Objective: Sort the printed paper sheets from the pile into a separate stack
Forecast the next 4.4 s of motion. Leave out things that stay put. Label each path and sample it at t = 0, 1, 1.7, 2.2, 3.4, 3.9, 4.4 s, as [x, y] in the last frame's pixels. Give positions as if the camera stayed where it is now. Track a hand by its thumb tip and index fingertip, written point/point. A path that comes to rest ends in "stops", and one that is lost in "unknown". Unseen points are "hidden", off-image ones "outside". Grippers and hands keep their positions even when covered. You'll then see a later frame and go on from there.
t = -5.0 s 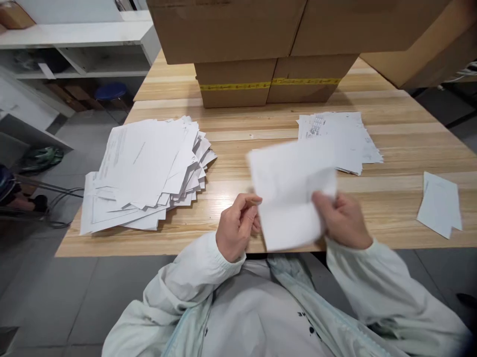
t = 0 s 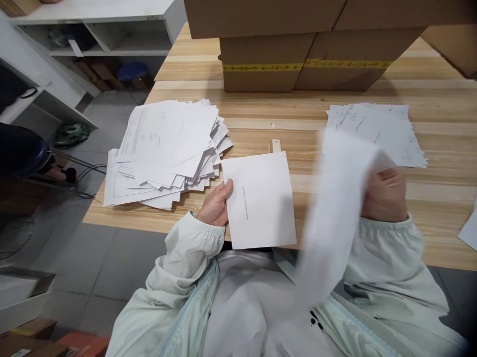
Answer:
white sheet with printed paragraphs: [337, 208] [306, 174] [301, 193] [305, 215] [293, 217] [407, 104] [365, 134]
left hand: [236, 178]/[242, 175] [267, 173]/[263, 166] [279, 197]/[255, 161] [278, 203]/[283, 195] [264, 205]/[268, 200] [234, 189]/[235, 176] [190, 161]/[185, 149]
right hand: [361, 164]/[341, 171] [300, 184]/[308, 170] [314, 194]/[324, 173] [317, 195]/[321, 178] [318, 143]/[312, 132] [399, 131]/[390, 137] [371, 155]/[384, 128]

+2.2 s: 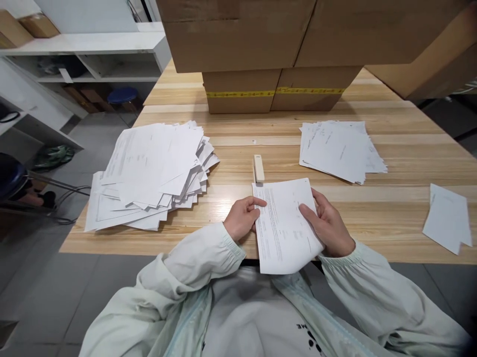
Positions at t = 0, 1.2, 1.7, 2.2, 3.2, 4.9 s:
white sheet with printed paragraphs: [287, 224] [276, 227] [354, 125] [330, 149] stops
printed bank statement sheet: [151, 161] [151, 161] [151, 161] [152, 156] [157, 156] [248, 195]
left hand: [264, 215]/[267, 207] [250, 217]/[254, 212] [218, 204]/[219, 192] [178, 179]/[172, 168] [165, 174]/[151, 144] [229, 188]/[219, 183]
right hand: [298, 204]/[301, 188] [290, 158]/[286, 149] [356, 145]/[351, 150] [338, 166]/[343, 143] [264, 190]/[255, 185] [282, 178]/[275, 172]

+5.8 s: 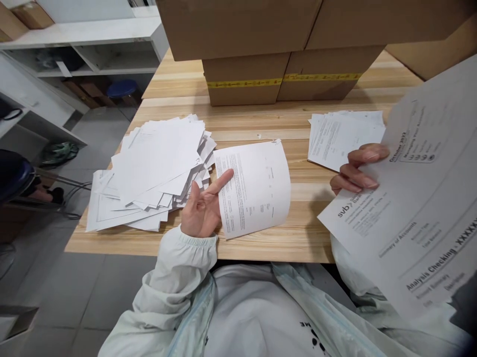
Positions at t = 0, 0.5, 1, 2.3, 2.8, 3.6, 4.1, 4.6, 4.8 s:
printed bank statement sheet: [342, 189] [404, 184] [273, 183] [284, 184] [289, 188] [290, 222] [289, 225] [284, 227] [280, 227]
white sheet with printed paragraphs: [253, 188] [252, 188] [227, 172] hidden hidden hidden hidden hidden hidden
left hand: [193, 175]/[233, 172] [189, 175]/[230, 169] [226, 192]/[235, 171] [248, 199]/[244, 186] [249, 199]/[247, 194] [266, 210]/[273, 204] [266, 205]/[272, 197] [265, 208]/[271, 200] [255, 217]/[261, 210]

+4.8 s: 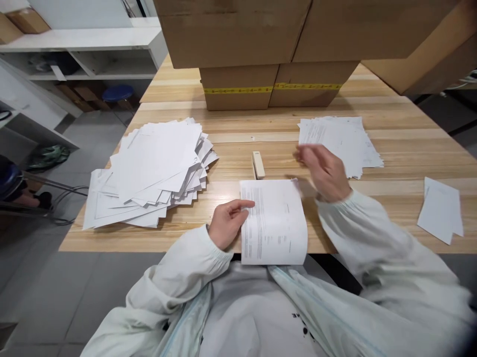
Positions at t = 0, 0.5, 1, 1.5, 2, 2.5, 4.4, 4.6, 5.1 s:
printed bank statement sheet: [273, 222] [352, 117] [318, 144] stops
blank-faced white sheet: [154, 159] [154, 159] [162, 153] [238, 184] [257, 191] [253, 193] [298, 191] [259, 207] [257, 204]
blank-faced white sheet: hidden hidden hidden hidden hidden hidden [249, 200] [228, 211] hidden
left hand: [250, 213]/[255, 206] [204, 186]/[211, 177] [181, 172]/[176, 162] [254, 201]/[254, 210] [237, 181]/[220, 157] [239, 188]/[228, 169] [229, 181]/[236, 181] [230, 181]/[238, 183] [240, 188]/[246, 183]
right hand: [297, 154]/[287, 153] [332, 136]/[324, 139] unknown

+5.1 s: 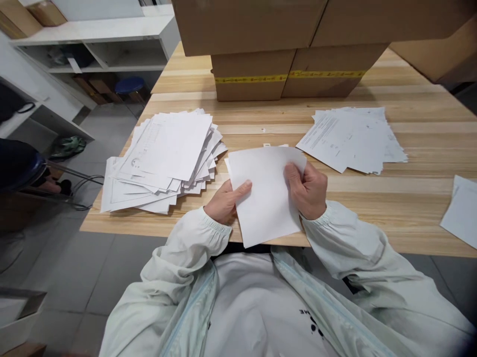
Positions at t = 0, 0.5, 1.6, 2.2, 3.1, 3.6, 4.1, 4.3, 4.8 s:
blank-faced white sheet: [267, 193] [287, 171] [299, 226] [291, 211] [270, 208] [376, 99] [350, 136] stops
left hand: [250, 177]/[256, 173] [270, 170]/[264, 160] [267, 203]/[265, 197] [264, 193]/[269, 189] [243, 200]/[248, 201] [206, 167]/[203, 156] [179, 166]/[176, 159] [160, 160]/[160, 155] [171, 169]/[174, 158]
right hand: [287, 164]/[292, 171] [291, 171]/[293, 165] [303, 197]/[303, 182] [317, 152]/[315, 142] [322, 158]/[307, 163] [383, 120]/[379, 125] [337, 131]/[334, 116] [313, 146]/[314, 128] [206, 152]/[196, 146]

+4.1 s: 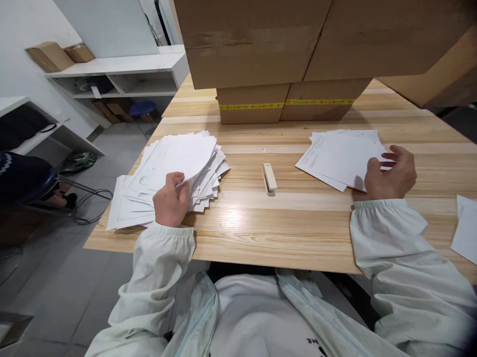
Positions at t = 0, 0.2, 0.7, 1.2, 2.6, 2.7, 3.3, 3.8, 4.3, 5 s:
table form sheet with blank back: [184, 159] [182, 163] [184, 158] [182, 163] [325, 188] [313, 193] [425, 214] [287, 204] [299, 175] [296, 191]
white sheet with printed table: hidden hidden [197, 165] [196, 160] [259, 197] [257, 196] [260, 196] [241, 202] [242, 194] [244, 179]
left hand: [185, 184]/[183, 177] [168, 178]/[168, 173] [177, 186]/[180, 176] [185, 186]/[185, 186] [244, 196]/[241, 186] [255, 192]/[258, 188] [243, 184]/[249, 183] [245, 184]/[254, 186] [260, 194]/[264, 195] [264, 196]/[267, 193]
right hand: [333, 154]/[329, 141] [312, 168]/[312, 151] [210, 170]/[201, 165] [209, 174]/[202, 163] [310, 196]/[312, 180] [312, 196]/[312, 186] [355, 176]/[347, 195] [298, 191]/[298, 202] [303, 196]/[305, 173] [302, 194]/[301, 188]

